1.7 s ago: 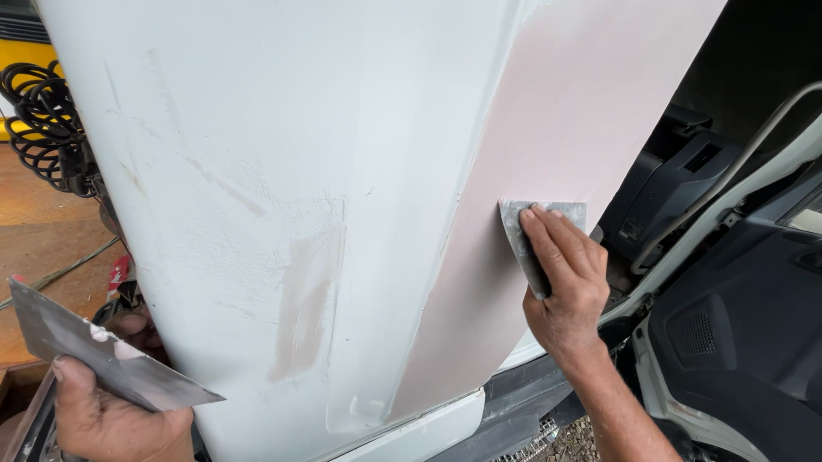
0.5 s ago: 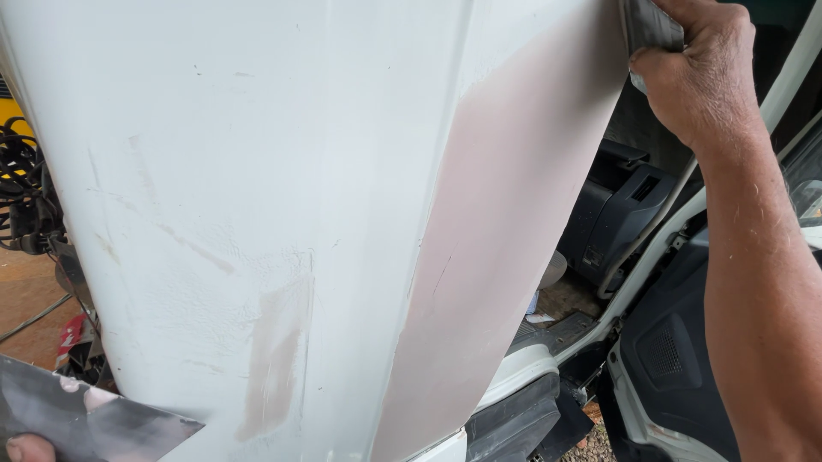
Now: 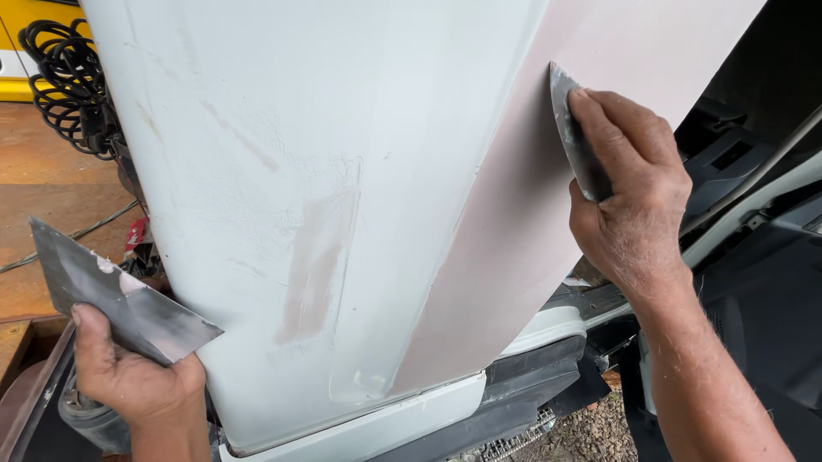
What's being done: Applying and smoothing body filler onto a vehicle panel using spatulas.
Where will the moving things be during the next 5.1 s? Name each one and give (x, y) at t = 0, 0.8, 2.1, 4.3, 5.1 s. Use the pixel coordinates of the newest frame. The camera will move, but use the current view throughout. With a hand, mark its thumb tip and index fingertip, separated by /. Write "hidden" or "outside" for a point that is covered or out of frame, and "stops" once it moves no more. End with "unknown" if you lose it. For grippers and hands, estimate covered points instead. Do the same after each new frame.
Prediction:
dark steel spatula with a dab of pink filler: (113, 298) (127, 291) (104, 312) (137, 287) (136, 294)
mottled grey filler-crusted spatula: (579, 132) (676, 186) (459, 330) outside (506, 283)
left hand: (82, 315)/(105, 276) (75, 308)/(104, 271) (54, 331)/(88, 292) (64, 296)/(90, 274) (83, 311)/(110, 270)
right hand: (588, 158)/(577, 98) (673, 208)/(679, 155) (428, 340)/(432, 312) outside (510, 304)/(490, 264)

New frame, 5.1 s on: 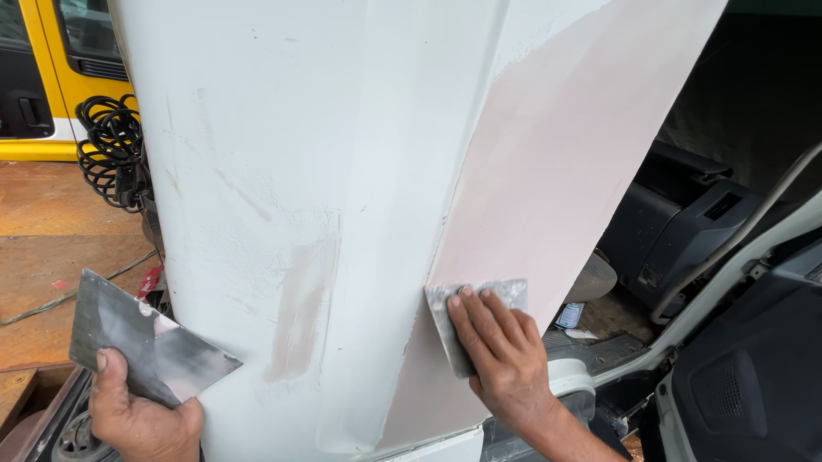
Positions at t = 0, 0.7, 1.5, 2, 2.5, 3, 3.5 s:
dark steel spatula with a dab of pink filler: (145, 340) (161, 335) (120, 358) (121, 342) (138, 352) (106, 358) (103, 354)
mottled grey filler-crusted spatula: (473, 321) (745, 45) (474, 285) (506, 370) (790, 33) (602, 167) (485, 368)
left hand: (100, 354)/(125, 320) (127, 337)/(158, 320) (72, 376)/(100, 339) (84, 352)/(111, 318) (123, 338)/(154, 312) (86, 374)/(110, 334) (74, 375)/(103, 335)
right hand: (480, 341)/(455, 303) (735, 57)/(747, 33) (481, 311)/(445, 268) (509, 383)/(496, 354) (798, 51)/(774, 68) (603, 179)/(592, 169) (464, 377)/(462, 357)

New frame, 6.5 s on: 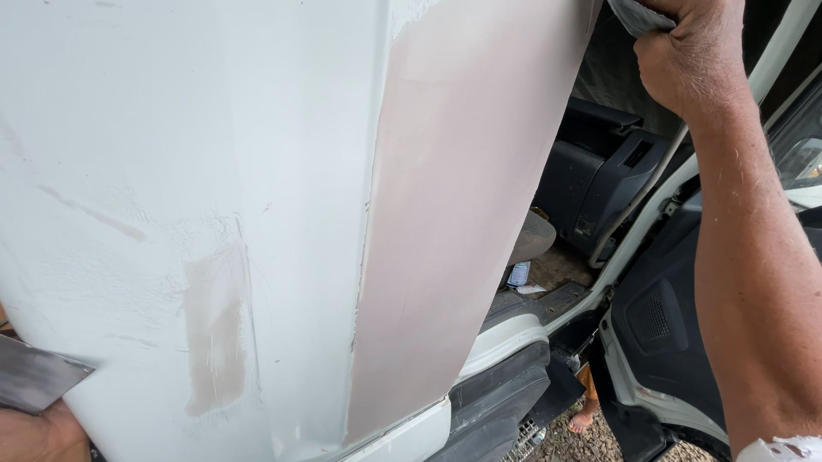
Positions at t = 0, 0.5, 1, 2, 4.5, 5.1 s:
dark steel spatula with a dab of pink filler: hidden hidden (9, 381) outside outside (26, 397)
mottled grey filler-crusted spatula: (638, 13) (523, 188) (476, 323) (505, 189) (475, 337) outside
right hand: (665, 42)/(621, 10) (548, 203)/(514, 176) (486, 339)/(468, 317) (514, 195)/(490, 171) (476, 352)/(462, 331) outside

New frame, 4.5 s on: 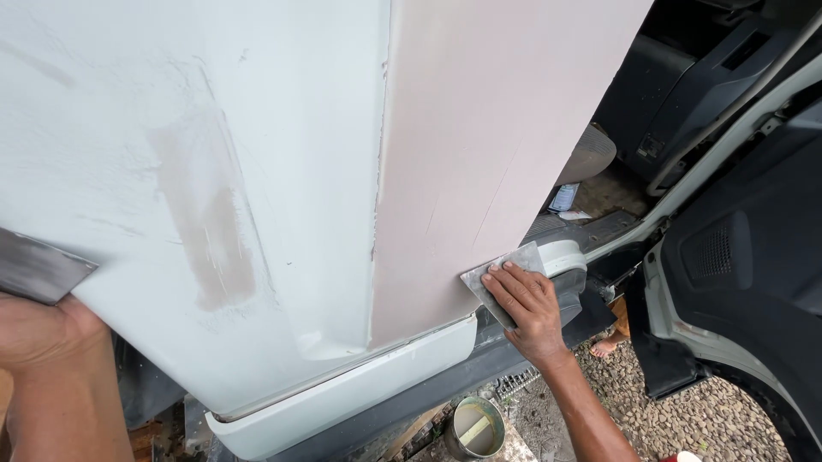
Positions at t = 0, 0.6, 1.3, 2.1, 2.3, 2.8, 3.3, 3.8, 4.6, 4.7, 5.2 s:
dark steel spatula with a dab of pink filler: (36, 267) (92, 285) (57, 317) (379, 362) (396, 379) (289, 414) (244, 454) (330, 410) (69, 346) (54, 350) (57, 356)
mottled grey filler-crusted spatula: (505, 282) outside (538, 171) (471, 428) (451, 419) (460, 326) (467, 246) (472, 416) (397, 365) (398, 359) (399, 335)
left hand: outside (33, 297)/(74, 258) outside/(27, 277) (348, 354)/(367, 347) (370, 364)/(390, 348) (246, 412)/(262, 382) outside/(212, 429) (295, 402)/(313, 386) outside/(36, 338) outside/(34, 342) outside/(40, 338)
right hand: (503, 297)/(492, 275) outside (540, 186)/(526, 151) outside/(486, 460) (456, 451)/(436, 422) (587, 96)/(558, 29) (456, 261)/(441, 234) (465, 435)/(468, 402) (397, 402)/(368, 412) (401, 396)/(370, 409) (404, 371)/(374, 383)

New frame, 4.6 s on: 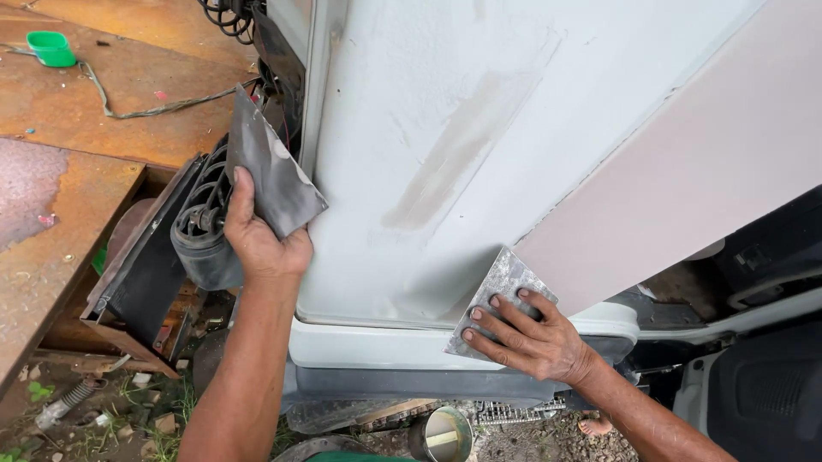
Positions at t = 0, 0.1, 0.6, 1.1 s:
mottled grey filler-crusted spatula: (503, 308) (504, 303) (528, 281) (652, 177)
right hand: (487, 338)/(466, 334) (490, 336)/(468, 333) (515, 315)/(492, 311) (625, 224)/(602, 214)

